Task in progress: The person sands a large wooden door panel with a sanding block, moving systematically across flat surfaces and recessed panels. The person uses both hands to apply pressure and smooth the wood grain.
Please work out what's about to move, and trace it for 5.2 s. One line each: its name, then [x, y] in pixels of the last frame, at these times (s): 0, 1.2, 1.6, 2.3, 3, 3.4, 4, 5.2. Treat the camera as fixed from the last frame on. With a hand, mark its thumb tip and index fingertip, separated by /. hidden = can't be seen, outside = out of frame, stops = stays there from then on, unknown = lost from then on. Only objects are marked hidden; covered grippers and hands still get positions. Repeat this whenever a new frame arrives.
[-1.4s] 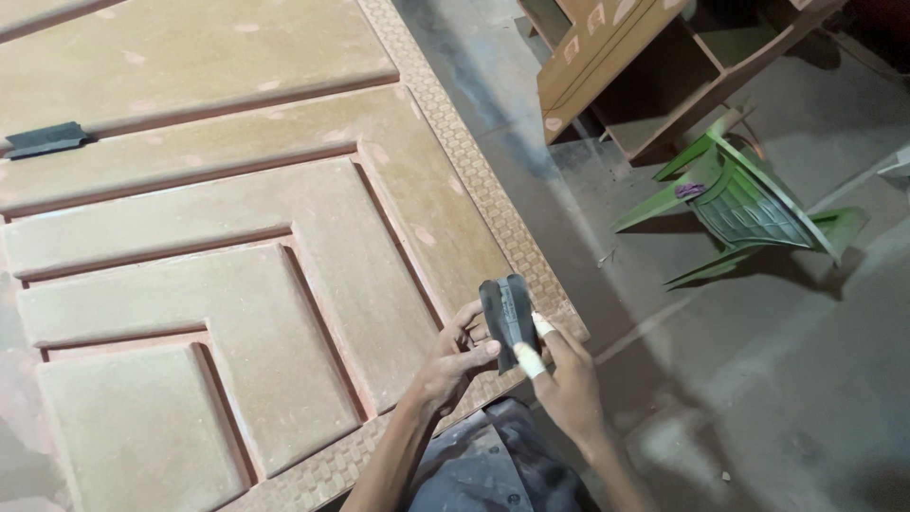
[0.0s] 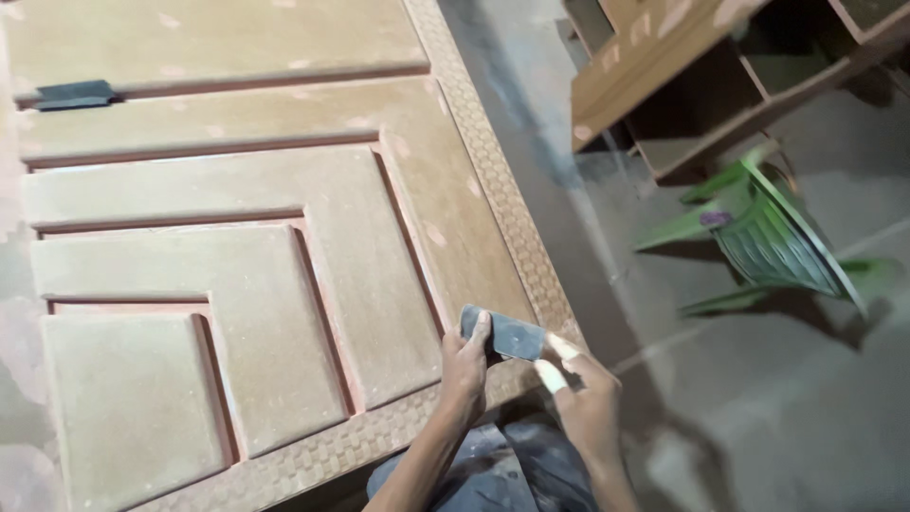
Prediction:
folded grey sandpaper piece: [503, 334] [629, 216] [578, 218] [555, 218] [465, 304] [468, 313] [494, 321] [527, 341]
left hand: [489, 313]/[505, 326] [623, 229]/[617, 233] [575, 229]/[573, 234] [558, 239]/[556, 235] [531, 369]/[528, 362] [523, 352]/[517, 352] [507, 300]/[484, 330] [552, 293]/[521, 336]
right hand: [547, 361]/[557, 330] [654, 197]/[636, 181] [588, 197]/[570, 190] [551, 197]/[531, 201] [498, 330]/[464, 329] [525, 332]/[491, 340] [459, 254]/[433, 253] [458, 253]/[433, 254]

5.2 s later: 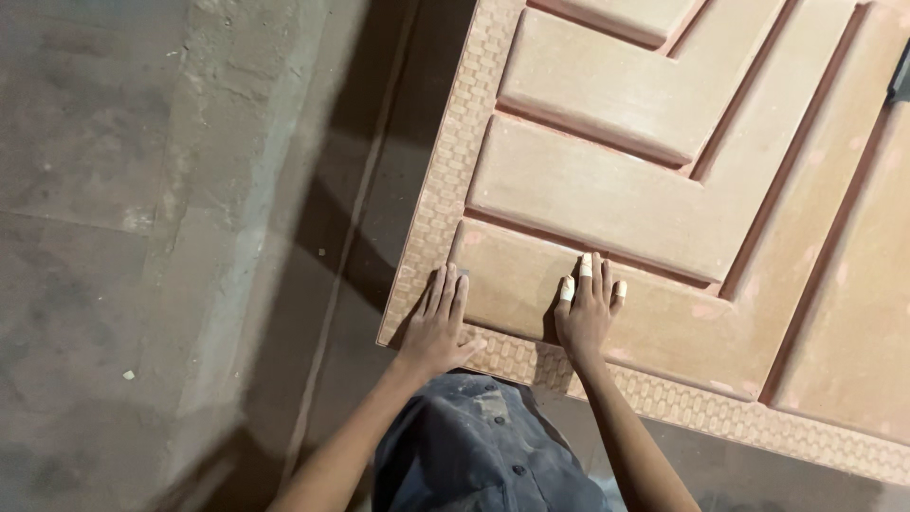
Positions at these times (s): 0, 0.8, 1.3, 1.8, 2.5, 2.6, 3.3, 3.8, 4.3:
folded grey sandpaper piece: [449, 280] [458, 247] [447, 250] [456, 262] [460, 238] [462, 267] [466, 259] [469, 237] [467, 262]
left hand: [475, 340]/[461, 276] [475, 287]/[466, 248] [461, 285]/[456, 255] [467, 297]/[462, 266] [485, 276]/[474, 236] [486, 286]/[476, 245] [488, 277]/[480, 236] stops

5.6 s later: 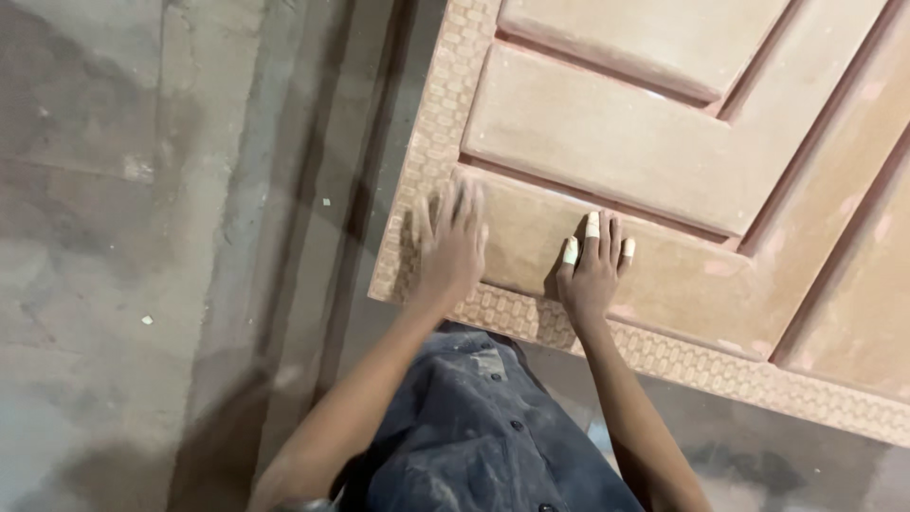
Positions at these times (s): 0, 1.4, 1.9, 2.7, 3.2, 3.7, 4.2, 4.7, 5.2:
folded grey sandpaper piece: [459, 202] [472, 215] [455, 189] [444, 240] [449, 265] [448, 261] [468, 276] [422, 259] [443, 274]
left hand: [482, 230]/[477, 187] [489, 234]/[482, 191] [476, 222]/[467, 178] [471, 271]/[458, 233] [473, 285]/[447, 253] [481, 288]/[457, 256] [470, 306]/[475, 264] [453, 283]/[430, 251] [463, 294]/[456, 258]
right hand: [572, 242]/[592, 216] [569, 240]/[592, 215] [568, 242]/[593, 216] [566, 245]/[593, 218] [566, 245]/[595, 218] [566, 246]/[592, 219] [566, 246]/[594, 219] [597, 276]/[620, 247] [672, 295]/[700, 275]

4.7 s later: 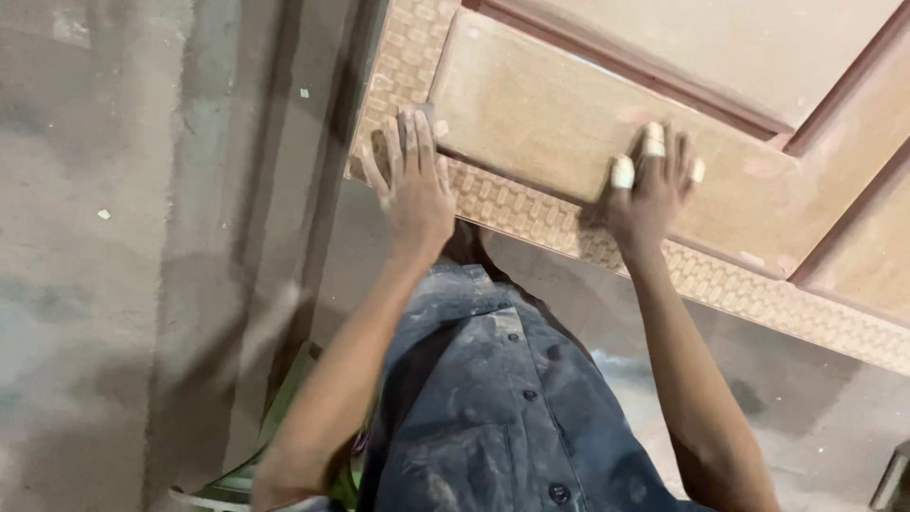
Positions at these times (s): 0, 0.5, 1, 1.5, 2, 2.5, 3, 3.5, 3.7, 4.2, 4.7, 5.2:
folded grey sandpaper piece: [414, 125] [439, 147] [486, 156] [451, 139] [468, 159] [442, 137] [448, 120] [485, 221] [517, 212] [625, 175] [549, 154] [530, 161]
left hand: [449, 159]/[424, 115] [461, 175]/[455, 127] [503, 188]/[499, 141] [469, 181]/[466, 133] [474, 184]/[471, 137] [459, 179]/[449, 131] [464, 157]/[451, 107] [477, 219]/[478, 205] [502, 212]/[506, 210] [443, 175]/[432, 150] [439, 190]/[465, 134] [443, 195]/[472, 143]
right hand: [623, 166]/[655, 131] [708, 193]/[745, 171] [705, 196]/[741, 171] [704, 196]/[742, 171] [702, 194]/[742, 169] [704, 192]/[742, 169] [701, 193]/[742, 171] [697, 190]/[727, 173] [589, 207]/[589, 185] [552, 180]/[592, 152] [485, 171]/[522, 144] [471, 189]/[504, 162]

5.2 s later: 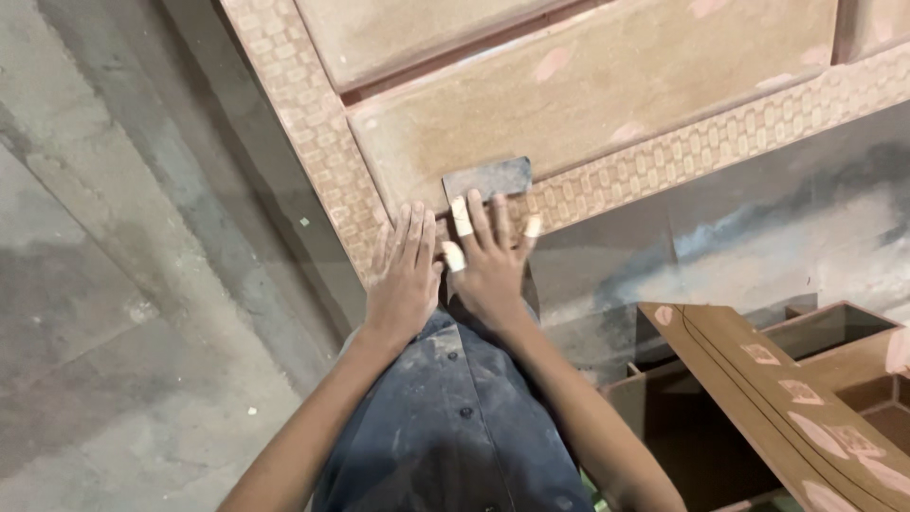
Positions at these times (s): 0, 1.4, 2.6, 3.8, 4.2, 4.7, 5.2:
folded grey sandpaper piece: [488, 181] [425, 130] [611, 36] [601, 30] [508, 18] [488, 42] [413, 119]
left hand: [442, 266]/[430, 213] [456, 248]/[435, 198] [489, 117]/[460, 64] [572, 208]/[564, 185] [412, 185]/[399, 159] [412, 174]/[386, 136] [471, 145]/[421, 103]
right hand: [460, 239]/[468, 199] [431, 167]/[430, 124] [542, 83]/[558, 40] [612, 86]/[611, 38] [536, 99]/[552, 53] [498, 63]/[498, 44] [528, 106]/[552, 61]

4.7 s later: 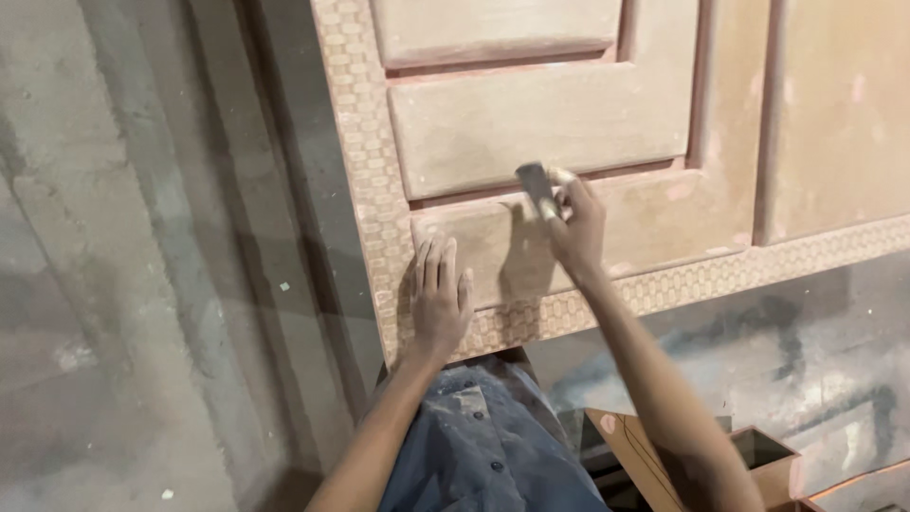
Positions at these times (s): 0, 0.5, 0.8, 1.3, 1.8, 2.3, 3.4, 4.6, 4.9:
folded grey sandpaper piece: [537, 189] [474, 232] [467, 239] [470, 228] [544, 202] [510, 224] [565, 270] [684, 203] [692, 209]
left hand: [468, 274]/[453, 241] [518, 260]/[484, 222] [513, 258]/[471, 224] [526, 233]/[478, 215] [577, 226]/[537, 195] [547, 245]/[518, 222] [578, 299]/[556, 266] [702, 229]/[674, 194] [713, 236]/[685, 202]
right hand: [542, 204]/[546, 192] [561, 239]/[581, 211] [639, 237]/[653, 213] [705, 206]/[728, 187] [702, 206]/[721, 188] [706, 211]/[727, 192] [703, 206]/[726, 187] [737, 191]/[764, 171] [739, 190]/[768, 168]

